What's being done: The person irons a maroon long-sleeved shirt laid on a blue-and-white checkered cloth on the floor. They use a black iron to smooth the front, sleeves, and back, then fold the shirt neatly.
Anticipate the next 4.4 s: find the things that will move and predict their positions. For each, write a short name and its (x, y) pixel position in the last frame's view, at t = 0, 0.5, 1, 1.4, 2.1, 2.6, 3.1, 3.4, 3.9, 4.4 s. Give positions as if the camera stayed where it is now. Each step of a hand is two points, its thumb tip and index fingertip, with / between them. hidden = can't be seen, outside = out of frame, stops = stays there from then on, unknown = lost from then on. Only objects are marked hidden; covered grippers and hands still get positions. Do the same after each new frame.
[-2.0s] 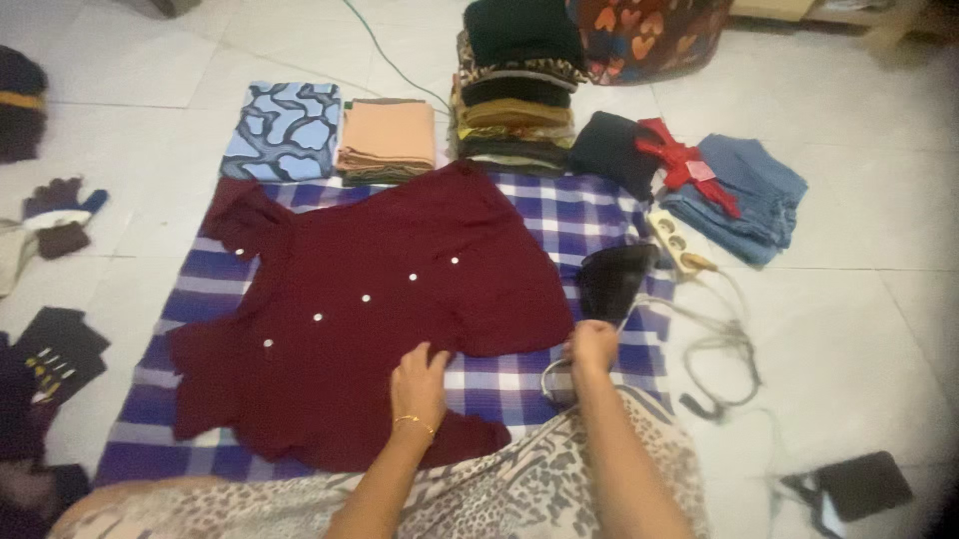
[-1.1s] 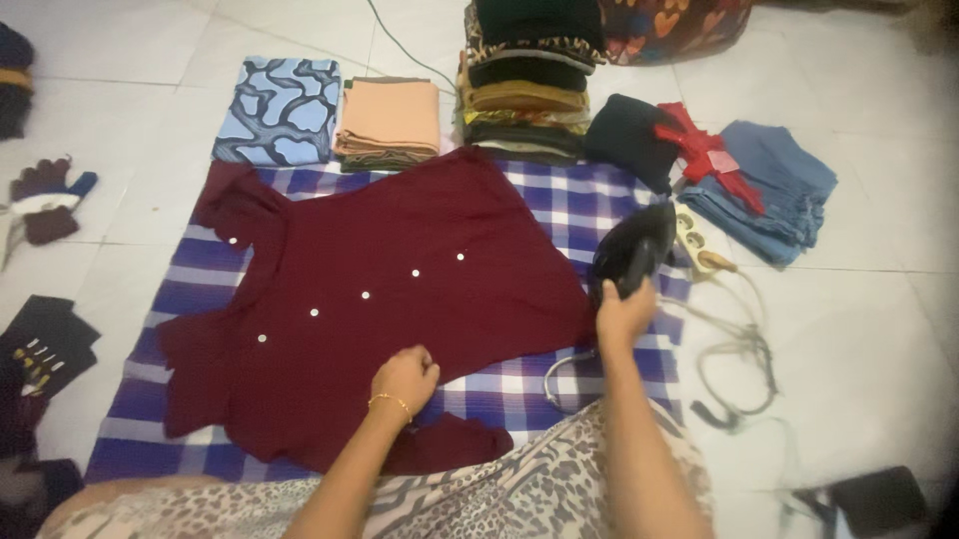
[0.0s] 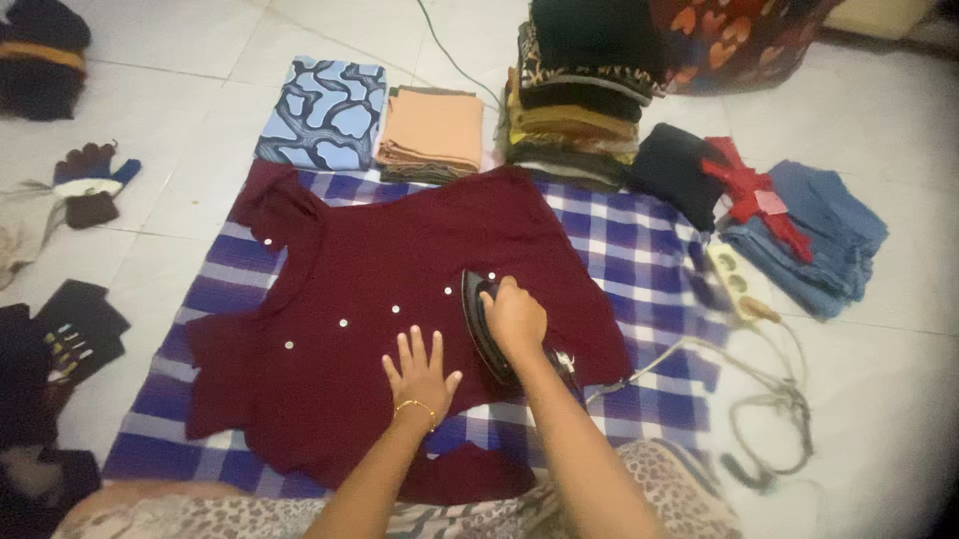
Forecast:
black clothes iron: (501, 329) (533, 341) (545, 320) (576, 311) (605, 340) (586, 364) (520, 375) (507, 368) (452, 411) (454, 368)
left hand: (459, 373)/(435, 332) (474, 389)/(437, 332) (475, 393)/(438, 334) (475, 391)/(438, 333) (476, 394)/(438, 334) (477, 393)/(441, 332) (419, 432)/(414, 381) (400, 448)/(401, 438) (398, 462)/(394, 462) (400, 467)/(395, 466)
right hand: (483, 294)/(506, 296) (517, 312)/(542, 314) (534, 284)/(560, 286) (571, 274)/(596, 279) (599, 307)/(625, 309) (574, 348)/(595, 337) (514, 372)/(515, 352) (507, 352)/(510, 344) (454, 407)/(453, 393) (450, 350)/(457, 345)

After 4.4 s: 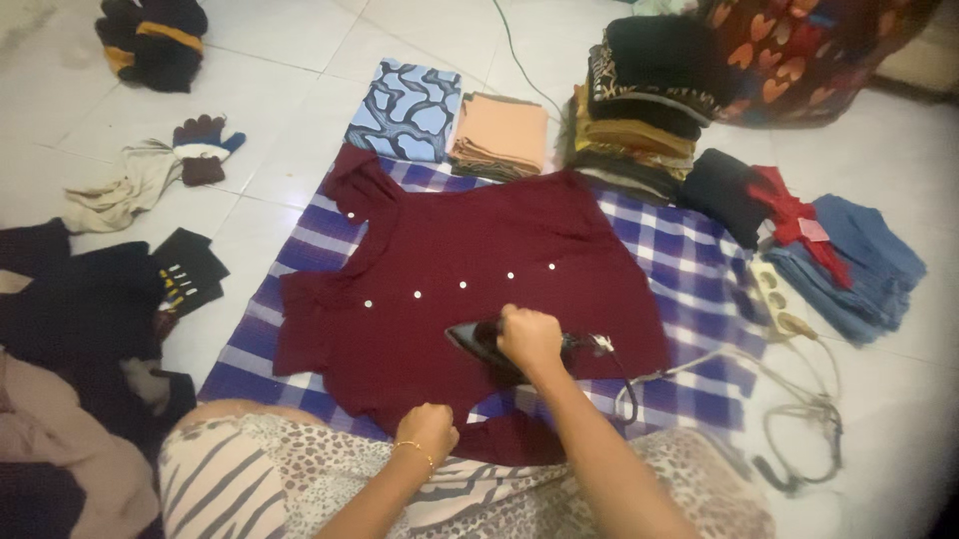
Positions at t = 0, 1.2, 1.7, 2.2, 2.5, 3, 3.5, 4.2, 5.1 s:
black clothes iron: (506, 346) (502, 307) (538, 331) (539, 304) (556, 324) (501, 357) (449, 318) (439, 349) (409, 354)
right hand: (506, 328)/(512, 324) (491, 277)/(514, 278) (531, 301)/(554, 306) (533, 271)/(556, 273) (550, 296)/(574, 301) (483, 336)/(504, 328) (431, 288)/(454, 287) (420, 334)/(440, 319) (390, 342)/(413, 328)

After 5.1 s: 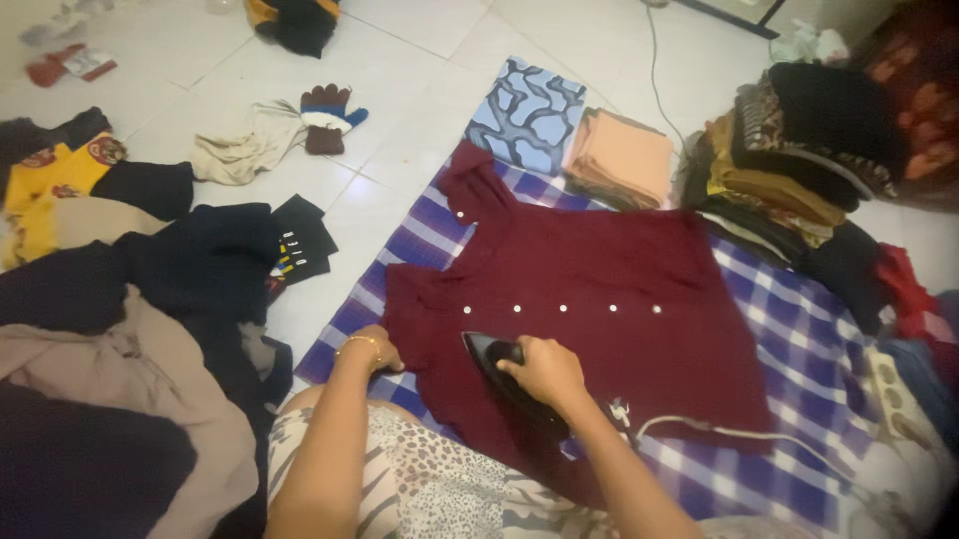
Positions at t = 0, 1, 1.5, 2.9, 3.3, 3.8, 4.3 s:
black clothes iron: (514, 382) (473, 372) (470, 382) (467, 399) (479, 371) (501, 366) (596, 386)
left hand: (399, 366)/(382, 346) (388, 321)/(376, 322) (383, 323)/(369, 318) (372, 321)/(368, 315) (365, 322)/(363, 316) (364, 320)/(359, 313) (432, 358)/(409, 383)
right hand: (499, 366)/(520, 354) (448, 369)/(466, 354) (455, 394)/(474, 374) (453, 411)/(470, 389) (459, 362)/(484, 353) (485, 350)/(510, 341) (580, 370)/(605, 363)

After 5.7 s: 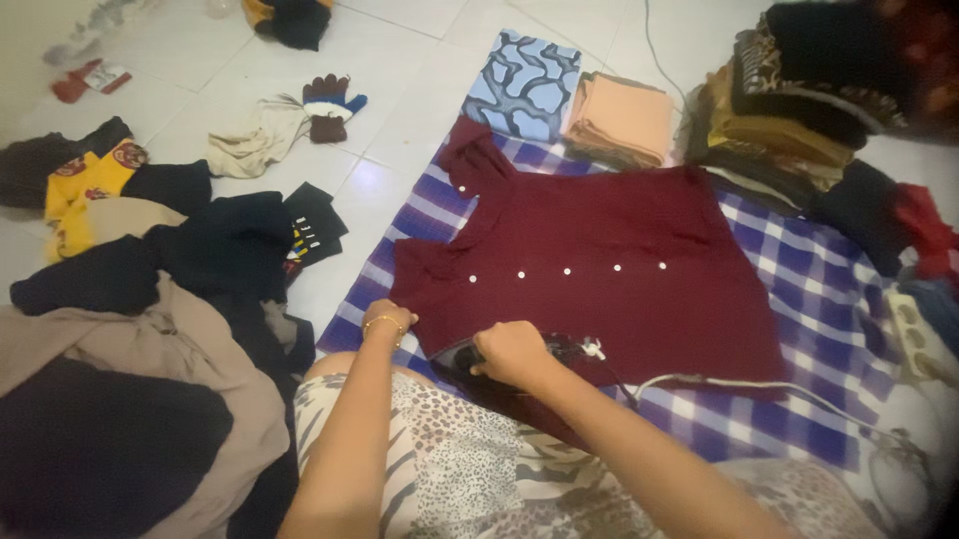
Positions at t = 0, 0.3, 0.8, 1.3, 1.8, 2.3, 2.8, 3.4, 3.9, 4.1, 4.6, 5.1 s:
black clothes iron: (490, 365) (533, 356) (666, 335) (626, 386) (684, 334) (769, 330) (769, 327) (805, 355) (883, 339) (874, 352) (879, 347) (875, 339)
left hand: (414, 316)/(399, 318) (411, 318)/(396, 320) (407, 323)/(391, 323) (477, 284)/(468, 272) (587, 341)/(571, 304) (648, 354)/(635, 312) (662, 362)/(647, 317) (672, 366)/(652, 325) (780, 389)/(765, 345) (828, 389)/(809, 352) (874, 368)/(840, 361) (899, 373)/(824, 347)
right hand: (476, 374)/(491, 355) (515, 349)/(536, 333) (655, 308)/(684, 312) (593, 376)/(612, 367) (660, 308)/(689, 311) (754, 303)/(781, 312) (743, 305)/(775, 310) (801, 313)/(823, 335) (890, 358)/(886, 360) (874, 379)/(873, 377) (859, 363)/(859, 361) (863, 362)/(848, 378)

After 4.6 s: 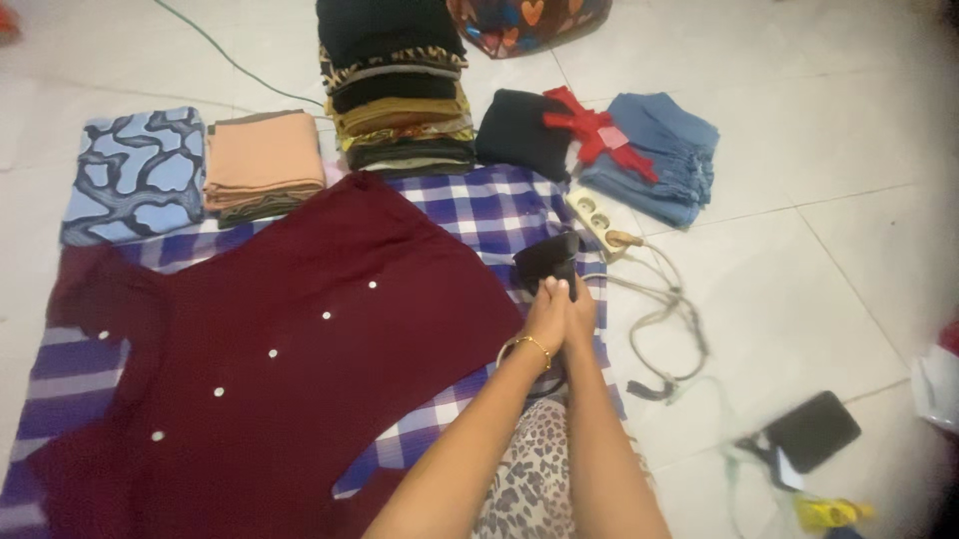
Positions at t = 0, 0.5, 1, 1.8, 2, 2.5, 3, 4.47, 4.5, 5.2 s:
maroon buttoned shirt: (282, 371) (282, 371) (282, 371) (282, 371) (282, 371) (282, 371) (285, 378) (361, 393) (362, 393) (376, 391)
left hand: (562, 280)/(553, 280) (579, 275)/(537, 274) (560, 309)/(539, 293) (342, 488)/(336, 463) (401, 447)/(397, 424) (464, 422)/(462, 398) (334, 492)/(329, 463) (237, 460)/(230, 445) (210, 459)/(201, 442) (168, 434)/(149, 427)
right hand: (551, 282)/(559, 275) (565, 273)/(564, 292) (574, 274)/(591, 269) (558, 273)/(573, 260) (545, 277)/(555, 268) (556, 291)/(565, 281) (499, 340)/(516, 312) (536, 334)/(546, 331) (514, 337)/(523, 334) (369, 303)/(371, 302)

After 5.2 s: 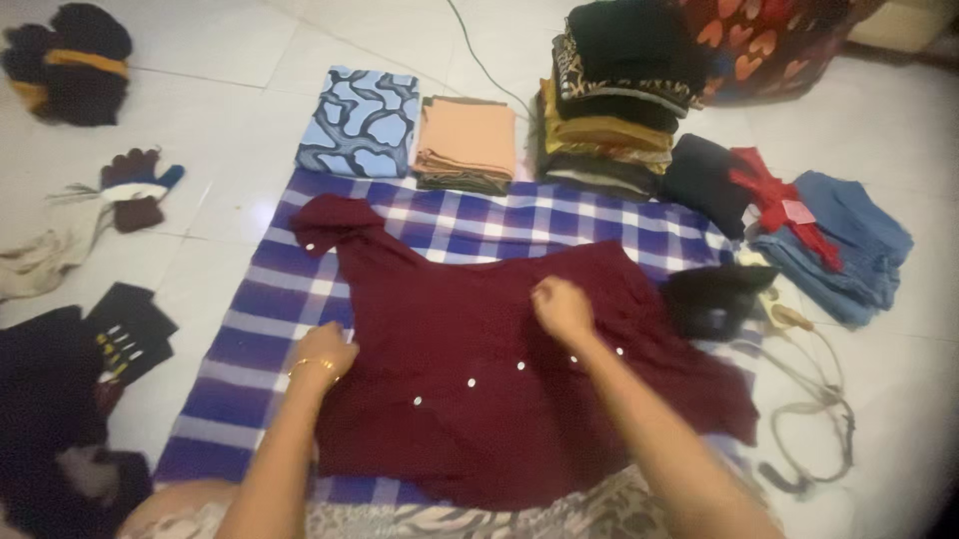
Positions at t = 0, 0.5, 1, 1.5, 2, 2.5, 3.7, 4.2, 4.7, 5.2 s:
black clothes iron: (715, 301) (715, 301) (715, 301) (715, 301) (715, 301) (704, 293) (766, 290) (696, 245) (515, 319) (508, 314)
left hand: (352, 345)/(335, 334) (448, 260)/(445, 244) (446, 258)/(441, 241) (500, 298)/(487, 265) (500, 298)/(489, 263) (664, 330)/(664, 301) (681, 316)/(687, 295) (540, 295)/(528, 264) (442, 344)/(418, 309) (358, 367)/(340, 356)
right hand: (540, 292)/(538, 292) (609, 232)/(608, 230) (614, 210)/(615, 202) (521, 287)/(524, 250) (642, 289)/(644, 301) (704, 310)/(714, 312) (761, 300)/(763, 297) (707, 270)/(723, 265) (499, 314)/(506, 293) (491, 314)/(513, 294)

